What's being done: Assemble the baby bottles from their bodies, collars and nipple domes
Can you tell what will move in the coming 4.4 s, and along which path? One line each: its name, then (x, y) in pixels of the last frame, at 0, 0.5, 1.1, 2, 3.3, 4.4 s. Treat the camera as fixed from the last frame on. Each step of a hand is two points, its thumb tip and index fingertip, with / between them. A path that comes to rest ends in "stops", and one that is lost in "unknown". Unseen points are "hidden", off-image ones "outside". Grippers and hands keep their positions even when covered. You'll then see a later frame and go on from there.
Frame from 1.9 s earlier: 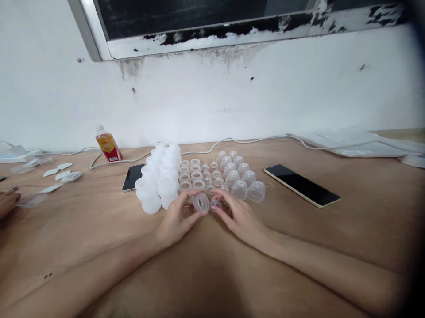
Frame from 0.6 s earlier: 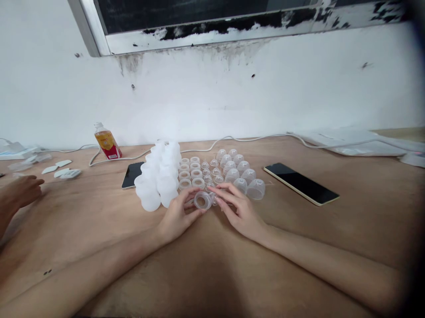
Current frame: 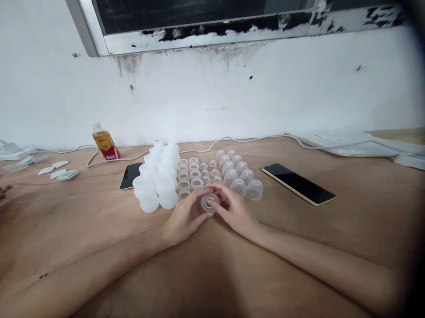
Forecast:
left hand: (211, 214)/(213, 192) (205, 204)/(206, 199) (207, 206)/(205, 202) (206, 205)/(203, 200) (200, 210)/(198, 206) (208, 202)/(206, 201)
right hand: (211, 200)/(207, 188) (210, 202)/(202, 195) (209, 202)/(200, 200) (210, 204)/(203, 196) (211, 210)/(204, 202) (210, 201)/(208, 201)

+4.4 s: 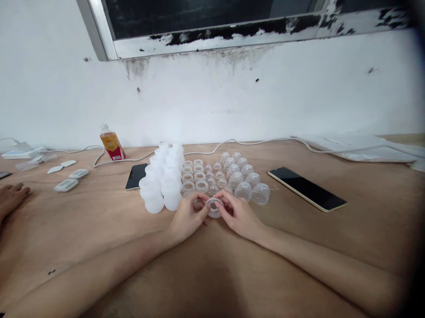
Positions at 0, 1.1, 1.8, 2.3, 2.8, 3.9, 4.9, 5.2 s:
translucent screw collar: (214, 208) (213, 210) (213, 211) (213, 208) (217, 199) (228, 184) (231, 200) (228, 204)
clear silicone nipple: (214, 208) (213, 211) (213, 212) (214, 212) (217, 203) (233, 181) (238, 200) (236, 202)
frosted baby bottle body: (171, 193) (171, 193) (171, 193) (171, 193) hidden (206, 199) (201, 210) (200, 211)
left hand: (214, 204)/(211, 203) (215, 205)/(209, 205) (214, 206)/(206, 206) (212, 209)/(208, 206) (195, 197)/(191, 177) (213, 210)/(209, 182) (211, 203)/(215, 213) (212, 206)/(215, 212)
right hand: (216, 204)/(214, 204) (214, 205)/(214, 206) (215, 206)/(215, 208) (217, 208)/(210, 204) (217, 200)/(210, 191) (232, 190)/(227, 176) (233, 209)/(224, 194) (232, 213)/(221, 195)

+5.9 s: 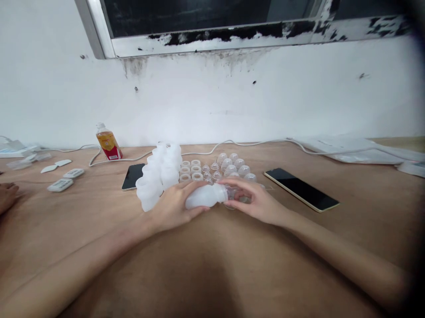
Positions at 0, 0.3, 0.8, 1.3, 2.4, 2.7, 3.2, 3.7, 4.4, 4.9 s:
translucent screw collar: (222, 193) (222, 195) (227, 204) (225, 199) (212, 178) (214, 182) (221, 191) (223, 199) (228, 193) (263, 139)
clear silicone nipple: (230, 193) (230, 195) (235, 205) (237, 199) (219, 173) (221, 178) (229, 187) (232, 195) (236, 185) (266, 133)
frosted baby bottle body: (201, 198) (201, 198) (208, 202) (206, 202) (197, 189) (198, 192) (201, 199) (198, 216) (208, 217) (259, 152)
clear dome cap: (260, 188) (260, 188) (260, 188) (260, 188) (241, 168) (234, 174) (232, 186) (234, 194) (236, 185) (265, 133)
left hand: (207, 208)/(208, 183) (207, 208)/(210, 185) (203, 207)/(214, 194) (208, 213)/(211, 191) (201, 197)/(195, 181) (203, 200)/(198, 184) (208, 207)/(207, 194) (209, 204)/(214, 214) (216, 211)/(208, 204) (213, 211)/(208, 208)
right hand: (226, 203)/(218, 185) (225, 195)/(220, 195) (223, 189)/(227, 219) (221, 206)/(222, 195) (250, 172)/(242, 160) (241, 180)/(234, 168) (231, 196)/(223, 182) (230, 206)/(218, 188) (222, 212)/(222, 170) (255, 145)/(269, 128)

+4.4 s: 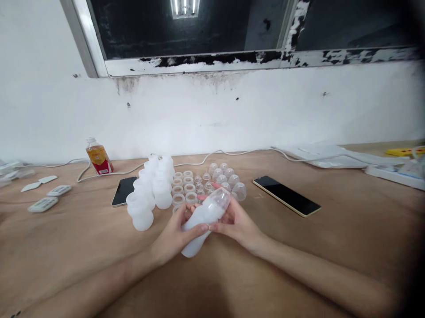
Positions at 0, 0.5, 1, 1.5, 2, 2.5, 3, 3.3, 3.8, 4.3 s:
translucent screw collar: (215, 206) (247, 151) stops
clear silicone nipple: (220, 199) (249, 146) stops
frosted baby bottle body: (199, 231) (245, 162) stops
clear dome cap: (220, 199) (249, 146) stops
black phone with gold edge: (286, 195) (286, 195) (274, 195) (300, 198) (334, 202) stops
translucent screw collar: hidden (179, 211) (179, 211) (179, 211) (179, 211) (179, 211) (179, 211) (180, 217) (188, 199) (190, 204)
clear silicone nipple: (223, 213) (223, 213) (223, 213) (223, 213) (223, 213) (223, 213) (223, 213) (224, 212) (202, 211) (207, 202)
left hand: (207, 224)/(200, 216) (206, 223)/(201, 220) (206, 226)/(202, 222) (204, 231)/(204, 225) (192, 249)/(202, 223) (191, 249)/(202, 223) (183, 229)/(188, 213) (184, 228)/(185, 221) (190, 206)/(187, 193) (194, 209)/(190, 196)
right hand: (213, 224)/(212, 182) (242, 155)/(253, 139) (244, 165)/(263, 155) unknown

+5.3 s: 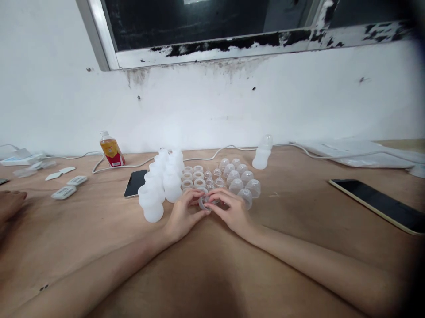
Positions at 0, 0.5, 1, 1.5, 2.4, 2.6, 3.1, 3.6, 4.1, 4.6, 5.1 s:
left hand: (209, 211)/(206, 197) (210, 213)/(210, 195) (203, 202)/(203, 199) (204, 207)/(202, 206) (205, 208)/(198, 206) (204, 208)/(197, 207) (207, 211)/(197, 209) (207, 207)/(197, 204) (204, 201)/(202, 203) (204, 206)/(202, 208) (202, 208)/(201, 209)
right hand: (208, 203)/(207, 205) (211, 198)/(206, 196) (209, 200)/(205, 195) (208, 205)/(202, 205) (210, 205)/(201, 200) (210, 206)/(201, 200) (210, 207)/(201, 201) (209, 206)/(200, 199) (209, 201)/(203, 197) (209, 204)/(209, 206) (209, 205)/(210, 207)

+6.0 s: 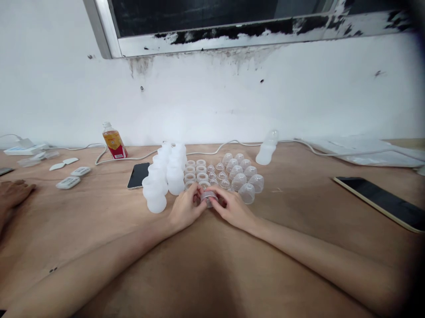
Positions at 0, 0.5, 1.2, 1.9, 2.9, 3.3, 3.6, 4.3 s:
translucent screw collar: (209, 197) (212, 194) (212, 187) (219, 184) (221, 197) (219, 195) (217, 188) (219, 197)
clear silicone nipple: (209, 201) (213, 200) (217, 184) (224, 183) (228, 195) (227, 194) (225, 187) (227, 196)
frosted baby bottle body: (155, 194) (155, 194) (192, 192) (196, 194) (198, 200) (197, 199) (195, 194) (198, 200)
left hand: (205, 201)/(204, 196) (185, 208)/(177, 185) (196, 204)/(186, 196) (202, 204)/(197, 194) (202, 209)/(199, 191) (202, 207)/(198, 190) (200, 202)/(195, 188) (203, 209)/(200, 189)
right hand: (213, 199)/(203, 193) (213, 195)/(204, 187) (216, 189)/(216, 171) (224, 185)/(226, 180) (221, 189)/(220, 194) (219, 194)/(219, 195) (223, 195)/(214, 179) (220, 204)/(214, 190)

